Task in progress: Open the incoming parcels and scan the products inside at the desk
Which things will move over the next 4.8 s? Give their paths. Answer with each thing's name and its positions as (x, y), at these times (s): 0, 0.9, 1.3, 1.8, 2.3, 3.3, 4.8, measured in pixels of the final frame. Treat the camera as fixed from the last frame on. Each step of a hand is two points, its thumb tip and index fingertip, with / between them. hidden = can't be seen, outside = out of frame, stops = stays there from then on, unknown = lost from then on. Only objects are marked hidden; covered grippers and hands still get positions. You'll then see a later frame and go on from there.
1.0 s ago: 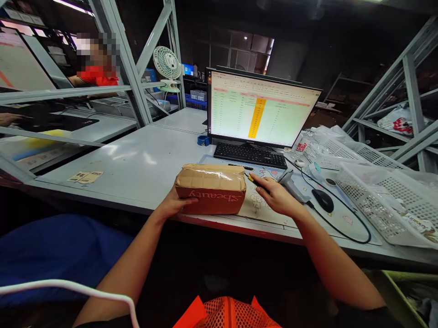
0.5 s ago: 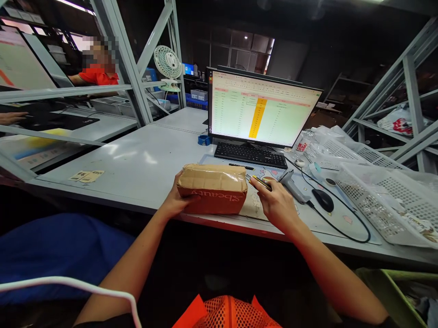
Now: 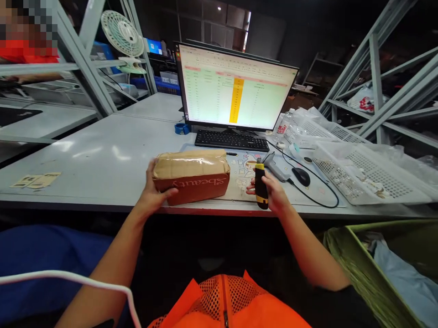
large brown cardboard parcel: (192, 177) (193, 175) (192, 163) (204, 171) (190, 166) (169, 175) (182, 169)
black and yellow utility knife: (261, 185) (267, 195) (266, 184) (262, 179) (258, 172) (247, 170) (254, 173)
left hand: (179, 187)/(157, 158) (163, 191)/(148, 178) (187, 184)/(179, 147) (191, 187)/(204, 156) (186, 184)/(181, 148) (152, 193)/(134, 169) (192, 167)/(185, 156)
right hand: (261, 176)/(252, 168) (271, 181)/(255, 175) (258, 175)/(258, 169) (231, 176)/(225, 154) (251, 178)/(239, 157) (249, 169)/(242, 164) (251, 174)/(248, 168)

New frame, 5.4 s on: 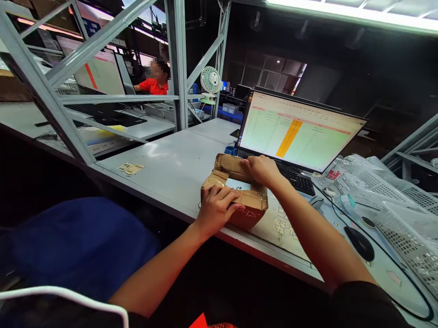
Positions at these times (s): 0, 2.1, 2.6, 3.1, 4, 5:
light blue product box: (237, 186) hidden hidden (240, 191) (259, 200) (223, 184)
grey barcode scanner: (317, 204) (317, 204) (317, 204) (317, 204) (310, 235) (315, 205)

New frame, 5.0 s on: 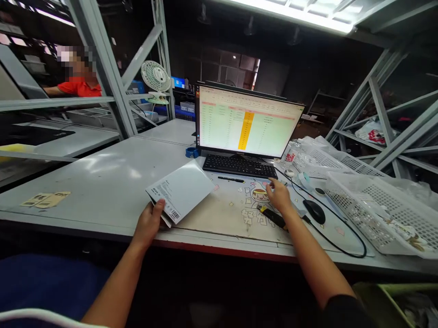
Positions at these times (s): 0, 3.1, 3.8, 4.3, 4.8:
grey barcode scanner: (276, 190) (287, 199) stops
right hand: (267, 187)/(269, 180) (309, 208)/(311, 201) stops

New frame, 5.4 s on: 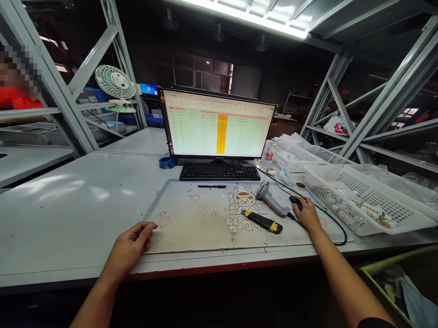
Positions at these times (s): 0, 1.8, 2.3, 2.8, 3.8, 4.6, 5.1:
grey barcode scanner: (271, 199) hidden hidden hidden (223, 204) (244, 213) (244, 213)
small brown cardboard parcel: hidden hidden hidden (4, 325) (208, 239) (167, 231) (166, 234)
left hand: (157, 224)/(156, 228) outside unknown

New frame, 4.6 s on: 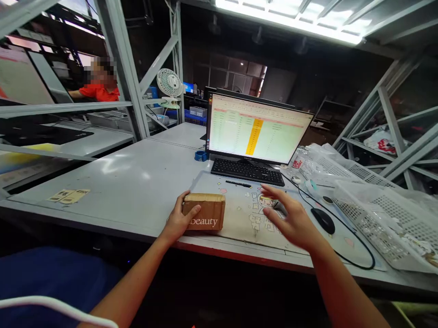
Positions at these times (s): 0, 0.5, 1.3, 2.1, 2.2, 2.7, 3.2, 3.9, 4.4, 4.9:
black and yellow utility knife: (280, 223) (280, 223) (280, 223) (261, 218) (253, 218) (252, 223) (255, 241) (268, 245) (262, 225) (253, 226)
small brown cardboard parcel: (204, 212) (204, 215) (204, 214) (212, 212) (212, 212) (215, 214) (215, 213) (220, 214) (222, 216) (221, 220)
left hand: (198, 205)/(189, 193) (199, 210)/(188, 194) (198, 210)/(187, 194) (208, 219)/(199, 198) (208, 220)/(199, 198) (211, 224)/(202, 199) (212, 224)/(201, 201) (212, 216)/(200, 187) (215, 231)/(207, 204) (215, 232)/(208, 211)
right hand: (272, 218)/(269, 194) (255, 185)/(253, 175) unknown

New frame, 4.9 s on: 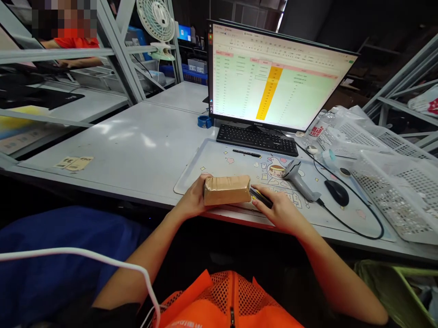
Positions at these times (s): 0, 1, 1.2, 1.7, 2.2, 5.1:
black and yellow utility knife: (262, 199) (293, 190) (283, 198) (302, 204) stops
left hand: (221, 201)/(213, 181) (222, 201)/(217, 173) (222, 202)/(216, 167) (232, 198)/(237, 183) (228, 196)/(234, 188) unknown
right hand: (254, 199)/(250, 185) (289, 189)/(280, 184) (277, 195)/(274, 186) (236, 180)/(231, 175) (232, 184)/(231, 178) unknown

